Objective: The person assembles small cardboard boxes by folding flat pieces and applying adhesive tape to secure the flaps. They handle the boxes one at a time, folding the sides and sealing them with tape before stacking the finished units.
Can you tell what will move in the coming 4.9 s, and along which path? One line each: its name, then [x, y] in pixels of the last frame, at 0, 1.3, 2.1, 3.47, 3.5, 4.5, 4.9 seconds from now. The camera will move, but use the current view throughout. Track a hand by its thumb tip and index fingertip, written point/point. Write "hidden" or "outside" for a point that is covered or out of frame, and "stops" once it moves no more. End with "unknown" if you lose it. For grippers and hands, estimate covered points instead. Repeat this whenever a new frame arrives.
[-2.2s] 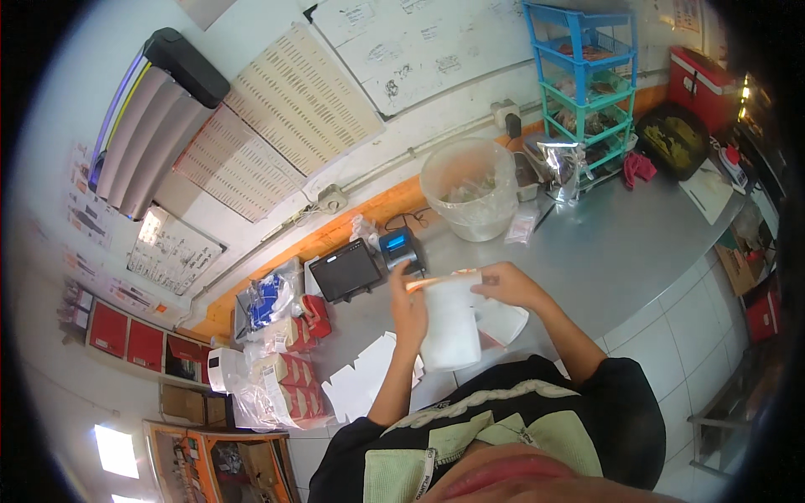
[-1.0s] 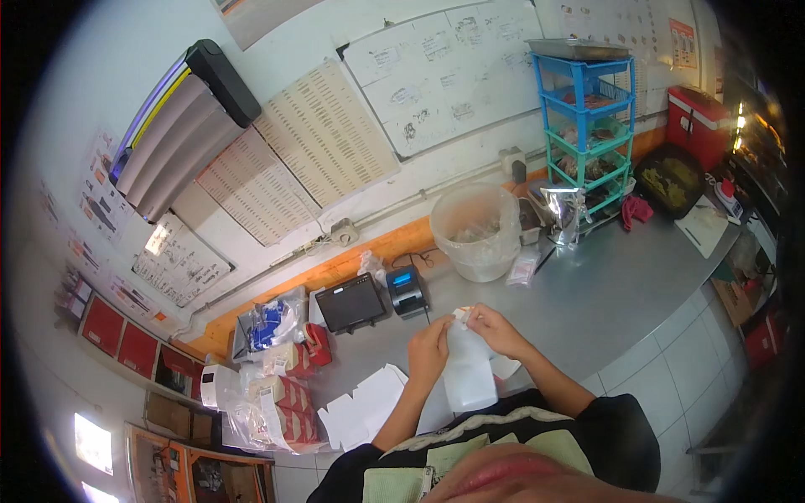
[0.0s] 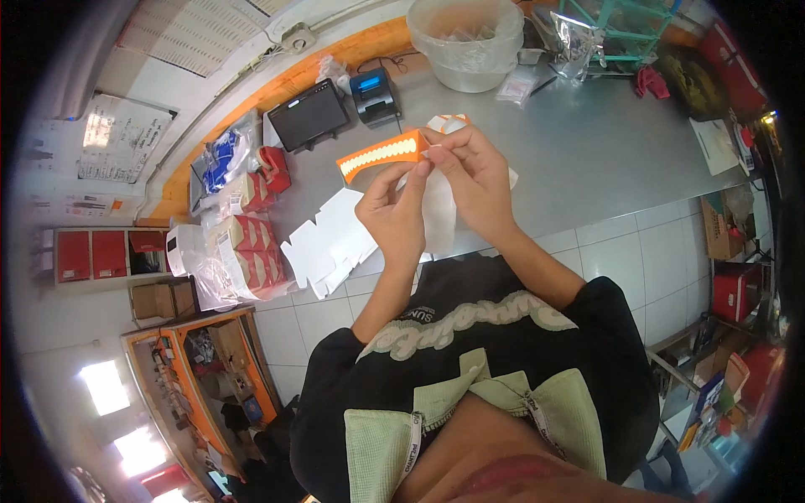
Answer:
orange and green printed cardboard box: [415, 174] [466, 209] [448, 207] [509, 181] [502, 194] [470, 153] [476, 152]
left hand: [420, 167]/[414, 159] [395, 190]/[401, 197] [471, 223]/[470, 208] [475, 204]/[470, 194] [469, 200]/[466, 196] [434, 163]/[424, 158] [310, 279]/[299, 279]
right hand: [434, 153]/[435, 151] [472, 183]/[467, 172] [493, 179]/[477, 155] [513, 180]/[510, 166] [516, 181]/[511, 166] [501, 150]/[487, 129] [382, 208]/[380, 190]

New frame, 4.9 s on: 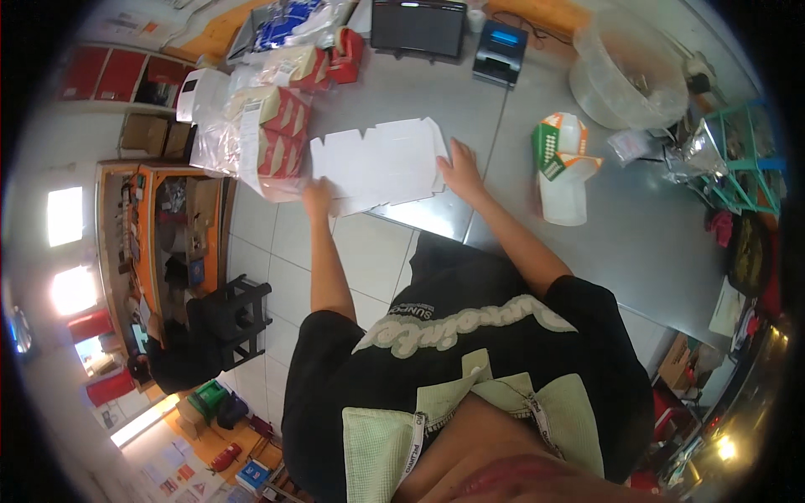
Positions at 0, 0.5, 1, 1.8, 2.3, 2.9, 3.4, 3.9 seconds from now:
stack of flat white box blanks: [379, 169] [384, 176] [352, 192] stops
left hand: [325, 186]/[313, 180] [342, 196]/[339, 197] [334, 192]/[335, 185] [337, 181]/[334, 170] [344, 187]/[347, 170] [360, 175]/[355, 157] [363, 175]/[341, 166] [372, 185]/[338, 159]
right hand: [441, 162]/[449, 143] [441, 151]/[452, 142] [433, 157]/[438, 148] [428, 155]/[437, 145] [429, 99]/[433, 98] [420, 161]/[438, 166] [445, 152]/[447, 124] [441, 147]/[438, 125]

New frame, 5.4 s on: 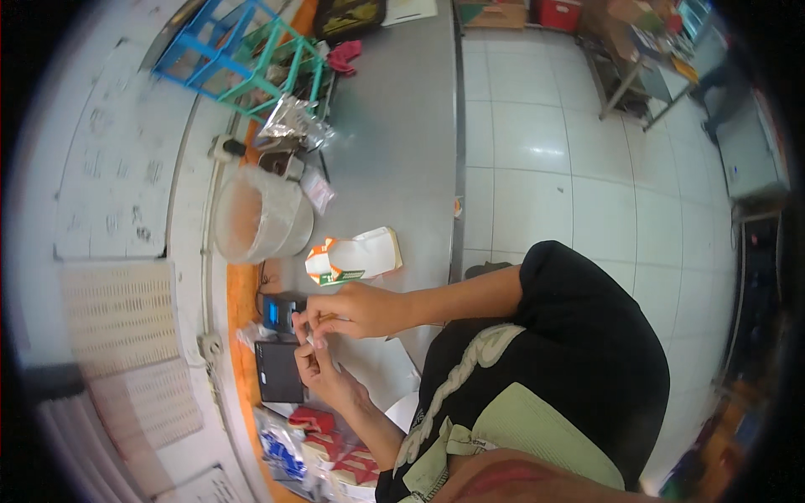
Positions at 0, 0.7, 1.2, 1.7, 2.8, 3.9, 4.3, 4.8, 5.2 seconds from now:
orange and green printed cardboard box: [365, 358] [360, 304] [380, 218] [436, 175] [450, 292] [539, 348] [595, 168] [608, 265] [544, 275]
left hand: [310, 343]/[318, 343] [321, 273]/[317, 273] [317, 209]/[291, 191] [329, 160]/[328, 168] [445, 265]/[422, 249] [557, 316]/[558, 314] [586, 211]/[583, 216] [595, 269]/[590, 271] [512, 281]/[509, 286]
right hand: [322, 341]/[324, 331] [324, 272]/[329, 259] [339, 174]/[331, 142] [356, 179]/[357, 160] [475, 247]/[466, 246] [556, 298]/[539, 283] [606, 269]/[601, 279] [609, 238]/[599, 240] [524, 274]/[517, 270]

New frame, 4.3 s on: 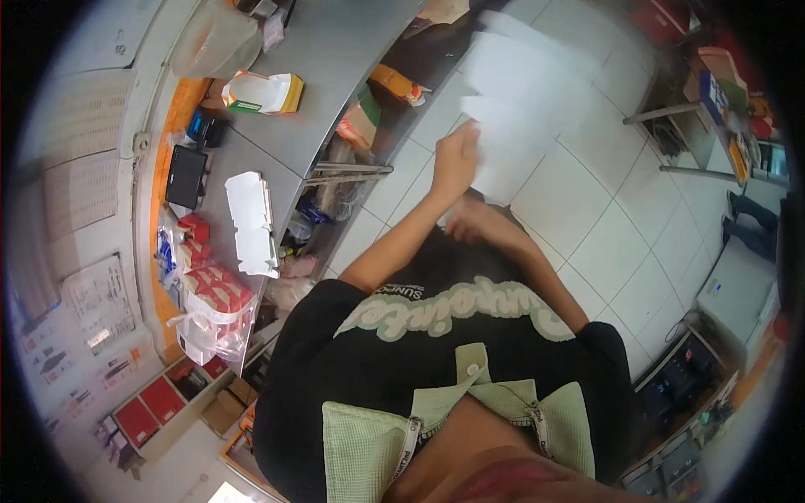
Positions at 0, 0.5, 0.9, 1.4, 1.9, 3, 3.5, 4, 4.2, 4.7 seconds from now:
orange and green printed cardboard box: [518, 107] [458, 203] [374, 168] [252, 186] [243, 199] [233, 156] [232, 168] [227, 168] [222, 172] [189, 185]
left hand: [476, 140]/[475, 146] [437, 195]/[435, 196] [345, 158]/[344, 163] [245, 202]/[241, 202] [223, 192]/[224, 191] [217, 180]/[208, 172] [214, 179]/[208, 176] [207, 177]/[199, 169] [195, 181]/[186, 175] [178, 184]/[177, 182]
right hand: [461, 209]/[456, 217] [478, 178]/[465, 173] [355, 156]/[349, 149] [248, 159]/[235, 155] [225, 167]/[222, 178] [222, 161]/[222, 158] [214, 166]/[213, 163] [209, 161]/[206, 155] [208, 160]/[211, 158] [171, 159]/[173, 157]

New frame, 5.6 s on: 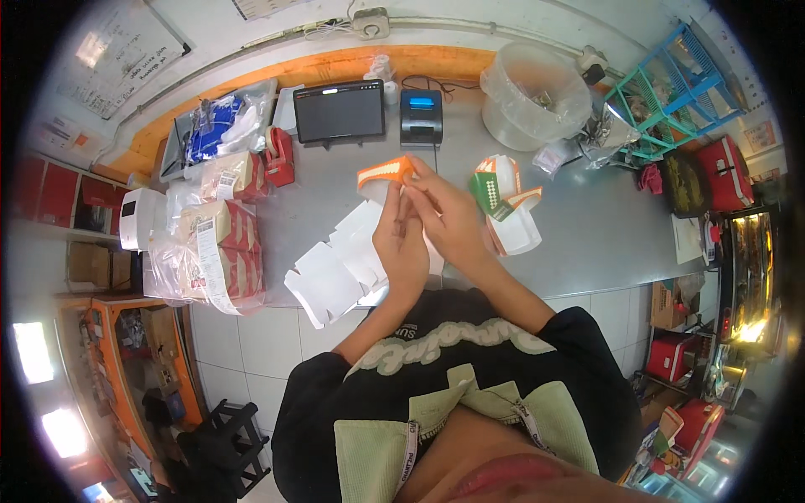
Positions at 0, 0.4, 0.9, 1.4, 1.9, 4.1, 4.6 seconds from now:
stack of folded cardboard boxes: [497, 185] [497, 185] [497, 185] [497, 185] [497, 185] [496, 194] [461, 216]
orange and green printed cardboard box: [396, 195] [444, 236] [451, 306] [463, 257] [419, 286] hidden hidden
left hand: [415, 208]/[401, 181] [407, 200]/[402, 187] [421, 251]/[422, 266] [443, 284]/[446, 274] [464, 260]/[459, 248] [501, 198]/[488, 199] [445, 197]/[442, 203]
right hand: [415, 190]/[417, 178] [444, 174]/[443, 164] [450, 272]/[450, 263] [494, 241]/[493, 213] [478, 256]/[481, 254] [523, 207]/[511, 203] [478, 185]/[479, 198]

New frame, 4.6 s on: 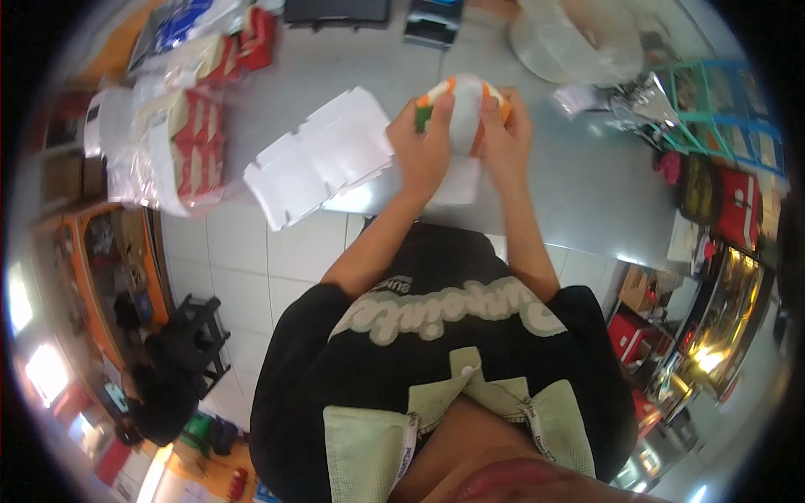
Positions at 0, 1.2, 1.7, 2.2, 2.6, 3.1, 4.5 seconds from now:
stack of folded cardboard boxes: [462, 130] [526, 129] stops
orange and green printed cardboard box: [320, 156] [347, 149] [365, 150] [416, 173] [394, 154] [414, 126] [353, 91]
left hand: [447, 102]/[440, 109] [331, 186]/[296, 182] [348, 123]/[334, 84] [401, 131]/[406, 121] [400, 104]/[401, 104] [410, 87]/[390, 48] [390, 91]/[385, 77]
right hand: [492, 100]/[489, 115] [406, 124]/[412, 93] [405, 111]/[397, 92] [451, 127]/[437, 115] [415, 102]/[424, 96] [422, 79]/[443, 38] [402, 102]/[402, 92]

